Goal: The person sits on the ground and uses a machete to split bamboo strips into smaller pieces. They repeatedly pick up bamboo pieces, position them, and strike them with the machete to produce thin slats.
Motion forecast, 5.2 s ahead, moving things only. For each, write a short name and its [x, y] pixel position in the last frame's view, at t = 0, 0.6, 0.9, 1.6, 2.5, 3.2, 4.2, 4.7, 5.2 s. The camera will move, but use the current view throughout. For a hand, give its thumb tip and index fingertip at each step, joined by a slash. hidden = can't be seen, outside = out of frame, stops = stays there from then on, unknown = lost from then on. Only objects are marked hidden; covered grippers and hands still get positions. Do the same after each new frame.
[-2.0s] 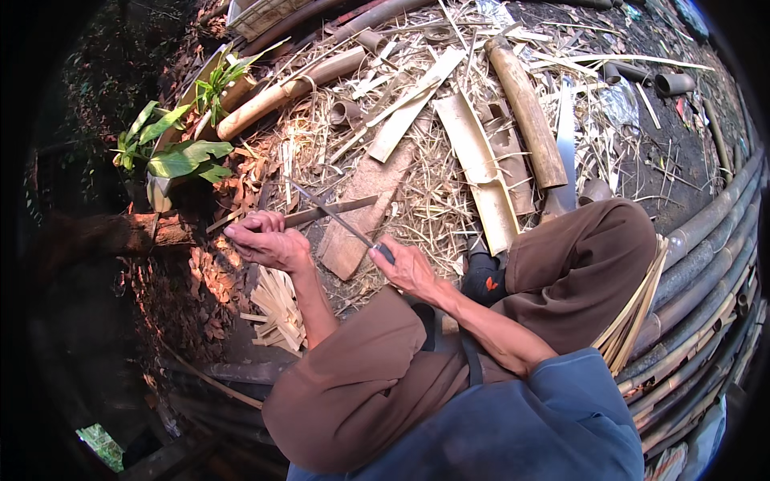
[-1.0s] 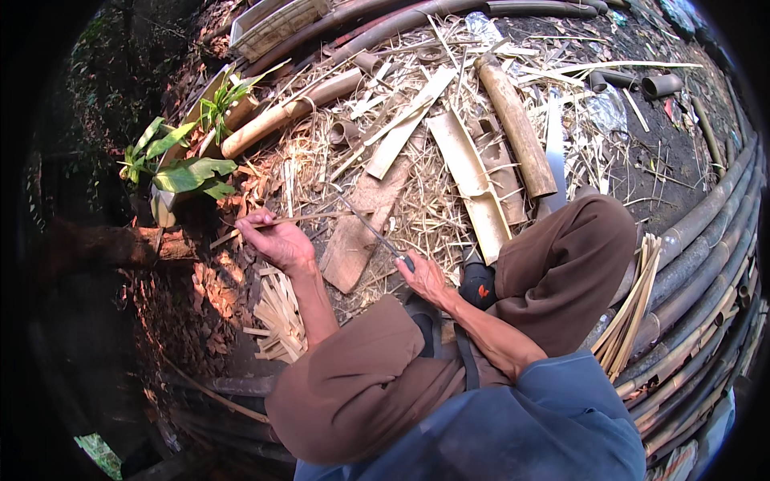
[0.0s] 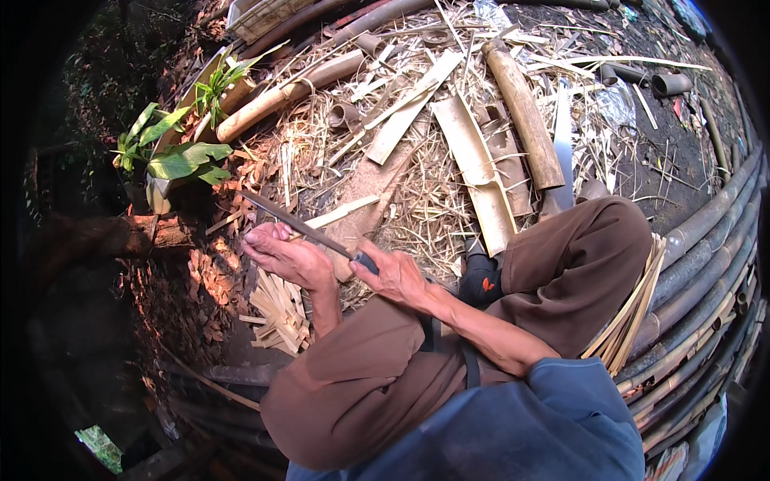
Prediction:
machete with dark handle: [315, 234] [388, 215] [319, 232] [364, 217] [344, 218] [353, 213] [396, 215] [403, 209] [401, 207]
bamboo strip with dark outer skin: [315, 222] [307, 218] [312, 221] [313, 217] [319, 224] [316, 222] [314, 227] [334, 250] [293, 197]
left hand: [246, 237]/[269, 239] [234, 230]/[258, 232] [232, 237]/[255, 239] [233, 231]/[255, 230] [233, 247]/[268, 251] [230, 243]/[264, 250] [230, 254]/[263, 255] [334, 240]/[363, 232] [306, 193]/[298, 195]
right hand: [364, 257]/[375, 258] [402, 245]/[412, 244] [359, 262]/[369, 259] [379, 242]/[388, 241] [371, 241]/[383, 238] [374, 239]/[385, 239] [410, 241]/[421, 245] [421, 233]/[428, 247] [419, 231]/[427, 243]

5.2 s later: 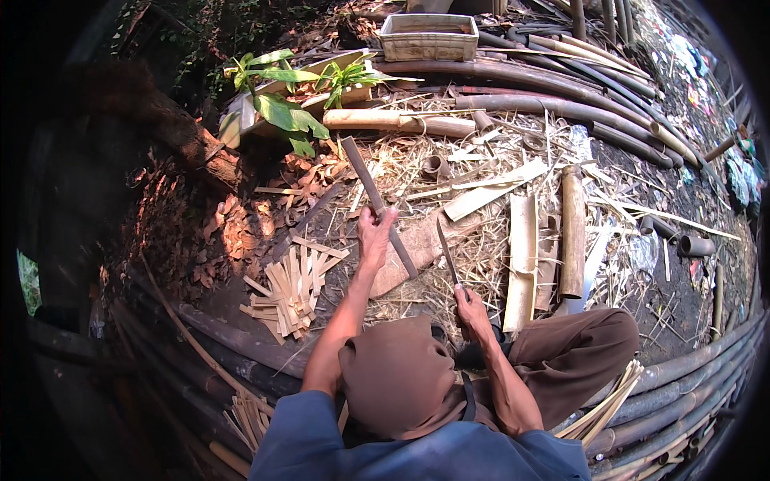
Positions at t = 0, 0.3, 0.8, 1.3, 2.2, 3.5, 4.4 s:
machete with dark handle: [450, 261] [455, 272] [439, 269] stops
bamboo strip with dark outer skin: [378, 207] [371, 220] [370, 237] [373, 233] [369, 235] [360, 233] [358, 208]
left hand: [391, 210]/[382, 207] [371, 212]/[360, 208] [373, 231]/[365, 229] [376, 226]/[370, 224] [366, 228]/[374, 229] [366, 229]/[372, 234] [359, 208]/[352, 192]
right hand: [457, 286]/[455, 300] [457, 296]/[460, 301] [441, 291]/[446, 296] [445, 290]/[449, 292] [443, 296]/[440, 308] [428, 295]/[434, 299] [445, 295]/[447, 308]

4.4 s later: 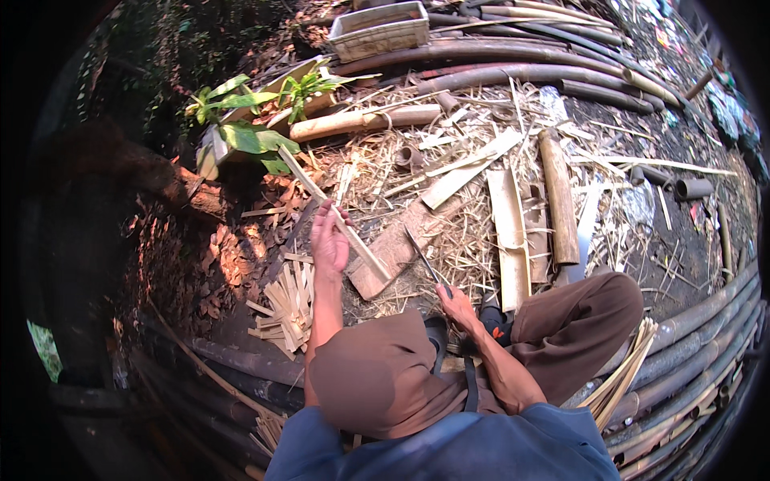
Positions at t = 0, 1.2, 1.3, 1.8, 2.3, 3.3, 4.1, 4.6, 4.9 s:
machete with dark handle: [427, 261] [414, 193] [411, 193] [411, 199] [409, 204] [422, 199] [457, 178] [480, 157] [487, 155]
bamboo strip with dark outer skin: [334, 214] [405, 203] [407, 205] [412, 208] [409, 212] [409, 219] [443, 194] [464, 168] [466, 164]
left hand: [335, 215]/[326, 200] [396, 202]/[411, 210] [401, 203]/[415, 213] [408, 204]/[422, 212] [404, 206]/[420, 213] [473, 76]/[458, 71] [463, 163]/[457, 147] [487, 139]/[479, 133] [490, 135]/[484, 130]
right hand: [439, 284]/[444, 296] [451, 248]/[444, 227] [449, 250]/[442, 228] [446, 260]/[442, 232] [444, 263]/[439, 235] [453, 257]/[449, 230] [472, 220]/[477, 213] [492, 197]/[496, 190] [496, 192]/[498, 185]

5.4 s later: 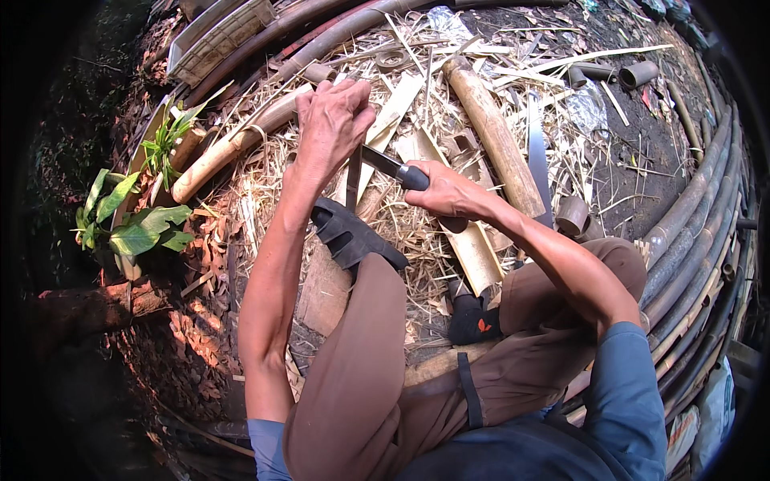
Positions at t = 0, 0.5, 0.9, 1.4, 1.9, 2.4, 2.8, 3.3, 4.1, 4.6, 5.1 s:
machete with dark handle: [377, 159] [370, 161] [368, 184] [369, 184] [369, 194] [368, 194] [360, 199] [369, 208] [318, 237] [343, 243] [347, 249]
bamboo strip with dark outer skin: [354, 172] [351, 171] [354, 179] [354, 177] [349, 190] [348, 186] [334, 194] [337, 204] [295, 233] [316, 259] [311, 272]
pale split bamboo slat: hidden hidden hidden [365, 134] [371, 141] [366, 133] [350, 143] [366, 140] [290, 194] [309, 198] [315, 218]
left hand: [369, 109]/[355, 107] [362, 117]/[348, 114] [371, 115]/[356, 112] [368, 118]/[352, 119] [361, 119]/[342, 118] [355, 127]/[337, 130] [341, 132]/[323, 138] [334, 142]/[318, 150] [279, 172]/[261, 161] [313, 188]/[304, 185] [298, 193]/[289, 195]
right hand: [408, 194]/[408, 184] [403, 195]/[402, 180] [396, 219]/[396, 207] [397, 215]/[394, 198] [396, 222]/[394, 215] [393, 226]/[395, 216] [387, 229]/[391, 219] [391, 239]/[393, 229] [351, 279]/[354, 265] [372, 273]/[368, 255] [381, 273]/[376, 254]

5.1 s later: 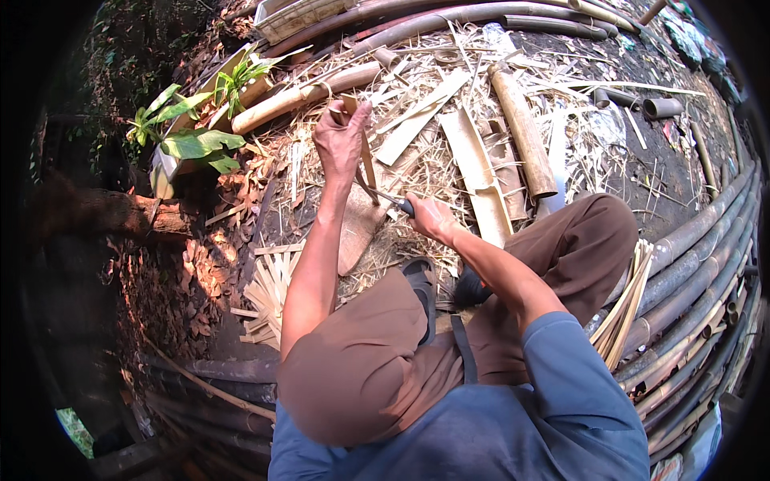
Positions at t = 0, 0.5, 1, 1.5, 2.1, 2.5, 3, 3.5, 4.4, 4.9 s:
machete with dark handle: [383, 195] [389, 191] [342, 236] [355, 242] [398, 220] [386, 222] [399, 233] stops
bamboo strip with dark outer skin: [357, 172] [338, 171] [318, 215] [308, 219] [312, 214] [310, 206] [345, 220] [328, 250] [367, 281] [367, 281]
pale split bamboo slat: [366, 150] [347, 150] [442, 98] [442, 98] [442, 98] [442, 98] [442, 98] [442, 98] [332, 179] [344, 185]
left hand: [369, 104]/[359, 109] [317, 118]/[312, 122] [248, 215]/[272, 216] [239, 217]/[263, 221] [240, 215]/[263, 214] [225, 181]/[251, 173] [254, 178]/[285, 176] [234, 231]/[252, 229] [288, 146]/[313, 137] [318, 159]/[332, 148]
right hand: [408, 220]/[407, 204] [421, 207]/[419, 196] [381, 258]/[390, 253] [396, 251]/[405, 249] [417, 242]/[428, 238] [390, 233]/[394, 220] [388, 248]/[394, 263] [422, 162]/[431, 170] [428, 239]/[421, 216] [407, 227]/[422, 249]

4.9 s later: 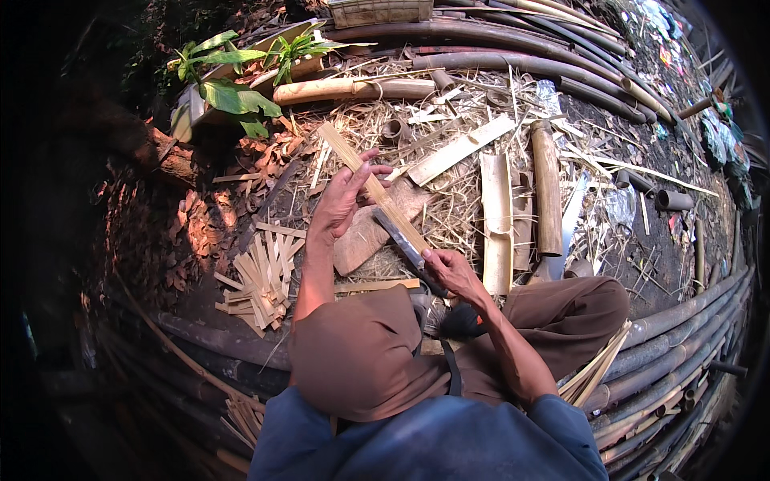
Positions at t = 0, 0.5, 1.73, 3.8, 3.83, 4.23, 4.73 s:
bamboo strip with dark outer skin: [365, 286] [365, 286] [326, 248] hidden hidden hidden hidden
pale split bamboo slat: [377, 192] [411, 178] [354, 201] hidden hidden hidden hidden
long narrow bamboo slat: [433, 145] [433, 145] [433, 145] [433, 145] [433, 145] [331, 220] [299, 212]
left hand: [367, 161]/[378, 154] [369, 180]/[380, 176] [347, 261]/[336, 251] [221, 409]/[219, 417] [218, 394]/[214, 399] [324, 199]/[327, 202] [223, 189]/[242, 174]
right hand: [426, 250]/[431, 274] [445, 250]/[448, 270] [411, 254]/[407, 242] [434, 256]/[446, 251] [433, 258]/[444, 252] [429, 268]/[434, 261] [425, 282]/[435, 263]

